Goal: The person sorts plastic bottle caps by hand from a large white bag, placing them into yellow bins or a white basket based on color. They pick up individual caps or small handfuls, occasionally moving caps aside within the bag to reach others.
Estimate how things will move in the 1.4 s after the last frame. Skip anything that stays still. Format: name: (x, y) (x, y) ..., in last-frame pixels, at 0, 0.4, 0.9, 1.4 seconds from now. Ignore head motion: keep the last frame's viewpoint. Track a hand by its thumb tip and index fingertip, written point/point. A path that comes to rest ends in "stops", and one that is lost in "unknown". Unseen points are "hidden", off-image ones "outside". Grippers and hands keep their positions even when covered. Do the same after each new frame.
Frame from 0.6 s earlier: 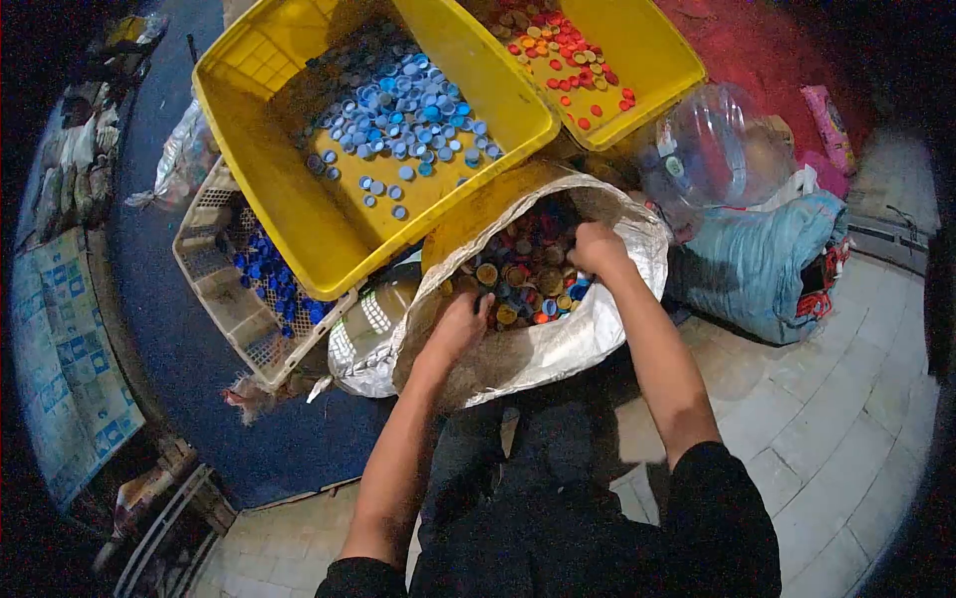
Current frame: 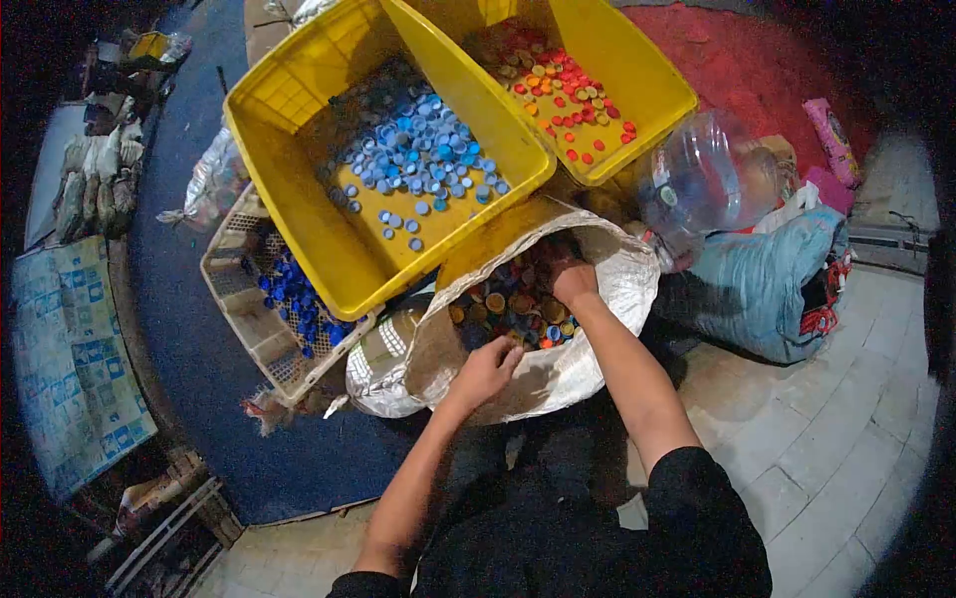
dark blue bottle caps: hidden (467, 395) (506, 410) hidden
dark blue bottle caps: hidden (561, 332) (583, 383) hidden
left hand: (523, 350)/(516, 350) (416, 354)/(478, 357) (471, 386)/(497, 378) (301, 546)/(288, 491)
right hand: (550, 267)/(550, 245) (577, 338)/(565, 321) (569, 354)/(563, 366) (405, 444)/(395, 387)

